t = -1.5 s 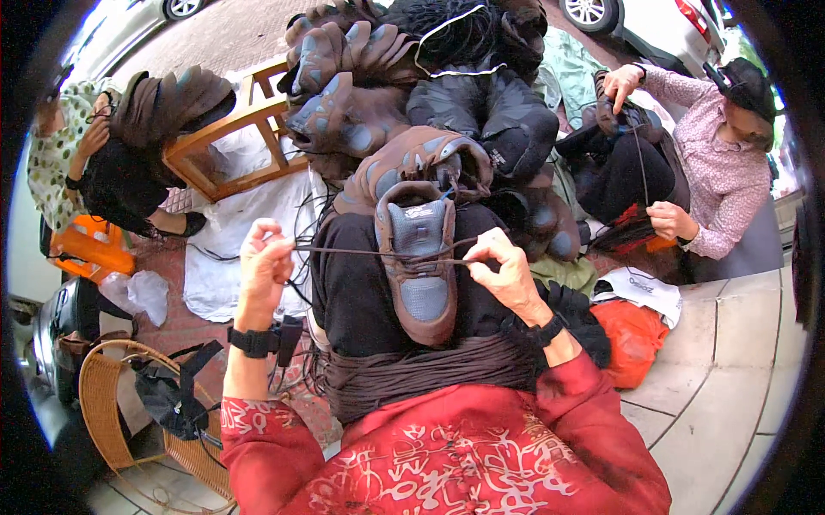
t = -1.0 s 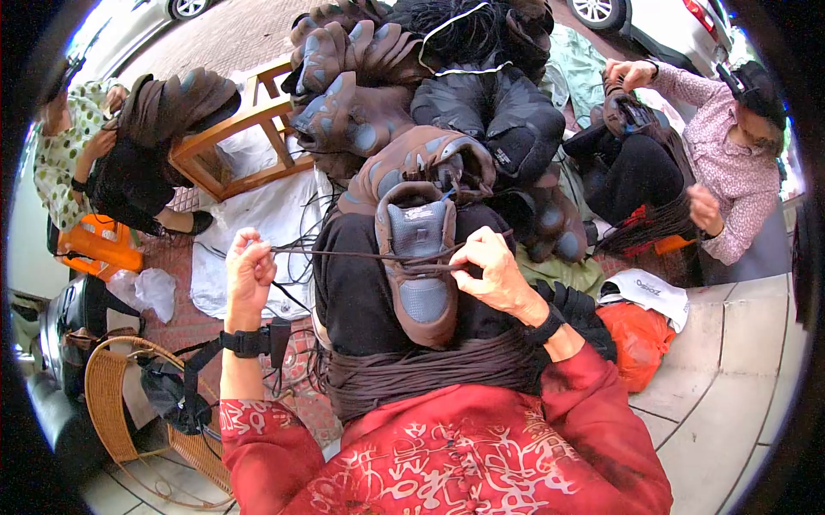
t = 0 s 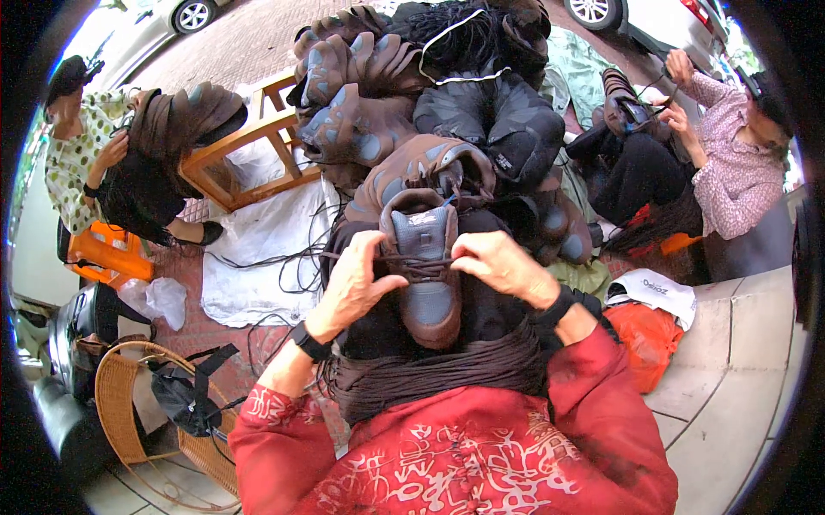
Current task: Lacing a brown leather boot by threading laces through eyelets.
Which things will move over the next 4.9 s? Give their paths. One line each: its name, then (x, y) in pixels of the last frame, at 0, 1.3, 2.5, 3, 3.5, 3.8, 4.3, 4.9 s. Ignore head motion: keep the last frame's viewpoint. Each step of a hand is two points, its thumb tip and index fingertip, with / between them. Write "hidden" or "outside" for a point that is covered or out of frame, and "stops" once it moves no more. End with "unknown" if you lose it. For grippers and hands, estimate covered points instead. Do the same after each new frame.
left hand: (401, 280)/(384, 238) (208, 264)/(209, 251) (397, 234)/(401, 228) (391, 265)/(392, 268) (388, 261)/(389, 266) (398, 259)/(397, 262) (386, 272)/(398, 271) (397, 271)/(391, 268)
right hand: (458, 262)/(461, 257) (530, 252)/(534, 234) (453, 256)/(454, 248) (414, 259)/(406, 248) (416, 262)/(400, 250) (410, 254)/(400, 248) (594, 157)/(595, 159) (451, 232)/(457, 227)

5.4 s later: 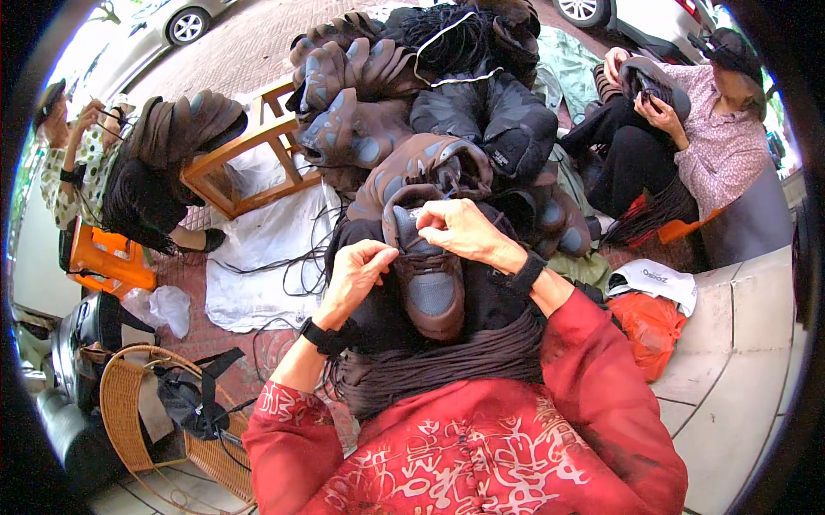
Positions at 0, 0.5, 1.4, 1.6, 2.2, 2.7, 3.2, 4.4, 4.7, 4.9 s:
left hand: (396, 256)/(394, 258) (395, 259)/(386, 252) (400, 237)/(409, 221) (419, 238)/(419, 231) (404, 239)/(404, 235) (351, 244)/(354, 221) (379, 243)/(374, 229) (380, 255)/(375, 253) (254, 289)/(255, 283) (227, 306)/(228, 299)
right hand: (424, 234)/(426, 228) (420, 237)/(420, 232) (442, 211)/(436, 204) (453, 248)/(440, 224) (451, 240)/(441, 222) (478, 278)/(465, 243) (479, 244)/(473, 232) (458, 242)/(462, 239) (600, 203)/(597, 200) (633, 213)/(634, 208)

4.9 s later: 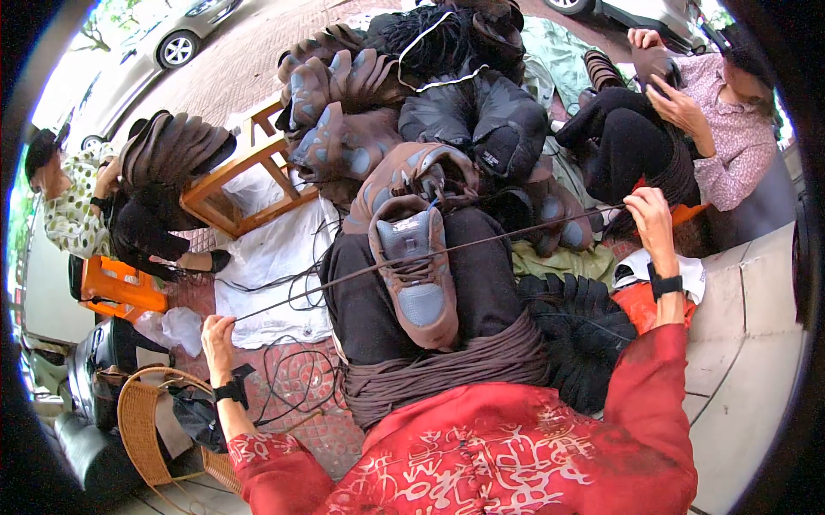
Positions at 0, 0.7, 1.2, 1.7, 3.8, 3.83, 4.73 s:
dark brown bootlace: (411, 261) (410, 264) (419, 267) (415, 267) (434, 258) (428, 261) (401, 273)
left hand: (233, 327)/(233, 320) (367, 224)/(373, 220) (425, 230)/(428, 232) (383, 240)/(384, 236) (432, 240)/(434, 229) (427, 243)/(430, 231) (374, 251)/(371, 249)
right hand: (629, 203)/(629, 198) (447, 244)/(444, 244) (440, 242)/(444, 239) (443, 242)/(446, 234) (452, 238)/(438, 213) (445, 241)/(432, 215) (401, 270)/(406, 264)

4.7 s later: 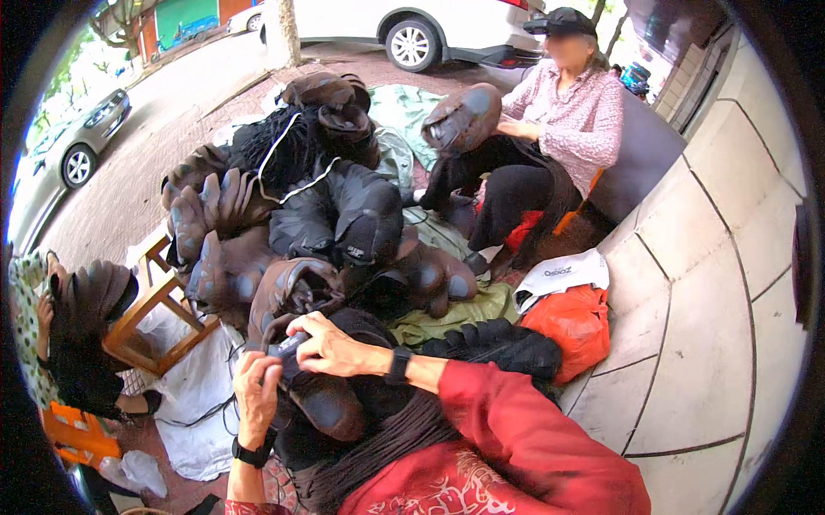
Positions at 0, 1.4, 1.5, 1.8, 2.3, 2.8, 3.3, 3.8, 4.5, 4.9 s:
dark brown bootlace: (305, 379) (318, 370) (318, 369) (321, 368) (314, 372) stops
left hand: (277, 366)/(274, 364) (293, 336)/(296, 337) (292, 335)/(296, 338) (296, 333)/(295, 332) (287, 333)/(290, 341) (274, 333)/(278, 339) (266, 355)/(255, 331) (279, 355)/(279, 350) (290, 362)/(289, 356) (293, 361)/(289, 357)
right hand: (304, 376)/(307, 370) (314, 348)/(312, 343) (314, 347)/(312, 341) (315, 342)/(312, 336) (308, 353)/(309, 347) (281, 374)/(284, 369) (311, 366)/(320, 357) (318, 371)/(325, 366) (319, 370)/(326, 365) (308, 352)/(315, 350)

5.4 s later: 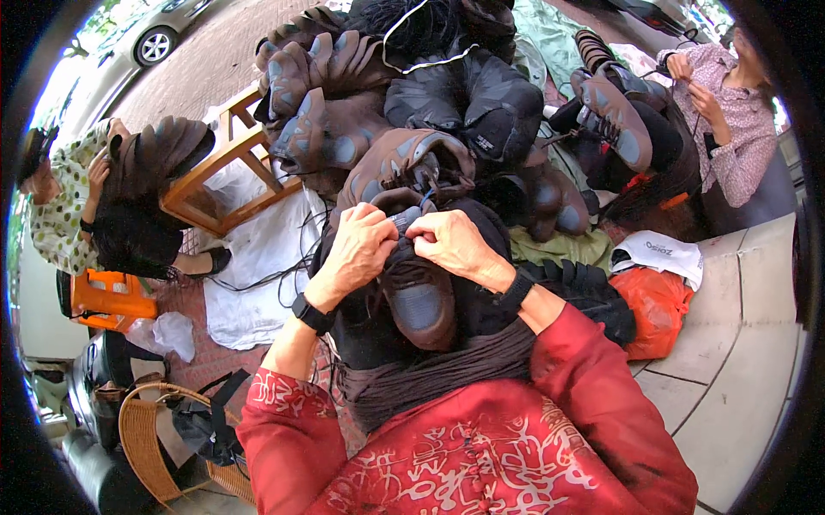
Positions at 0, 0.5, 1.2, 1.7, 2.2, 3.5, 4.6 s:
left hand: (393, 243)/(391, 240) (399, 246)/(393, 242) (395, 245)/(395, 240) (393, 253)/(402, 236) (323, 241)/(330, 257) (363, 255)/(357, 240) (326, 243)/(323, 236)
right hand: (417, 242)/(412, 233) (421, 242)/(430, 244) (418, 242)/(420, 238) (468, 223)/(471, 214) (456, 197)/(457, 188) (437, 241)/(436, 235) (440, 251)/(439, 243)

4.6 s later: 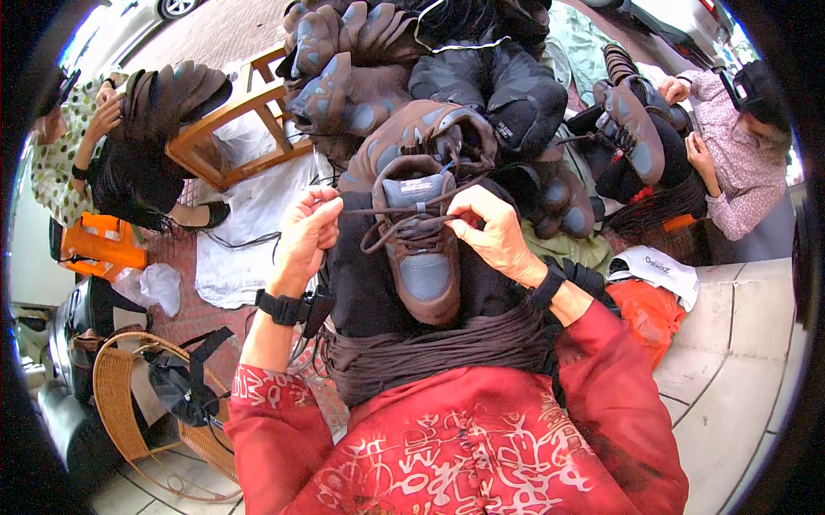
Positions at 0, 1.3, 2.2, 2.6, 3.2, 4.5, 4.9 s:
left hand: (337, 201)/(334, 193) (296, 216)/(287, 204) (395, 243)/(381, 236) (371, 233)/(366, 221) (381, 235)/(378, 231) (384, 220)/(365, 238) (372, 212)/(368, 191)
right hand: (454, 224)/(453, 216) (443, 203)/(440, 191) (450, 215)/(457, 199) (447, 216)/(455, 208) (438, 214)/(450, 215) (440, 199)/(450, 217) (454, 206)/(469, 215)

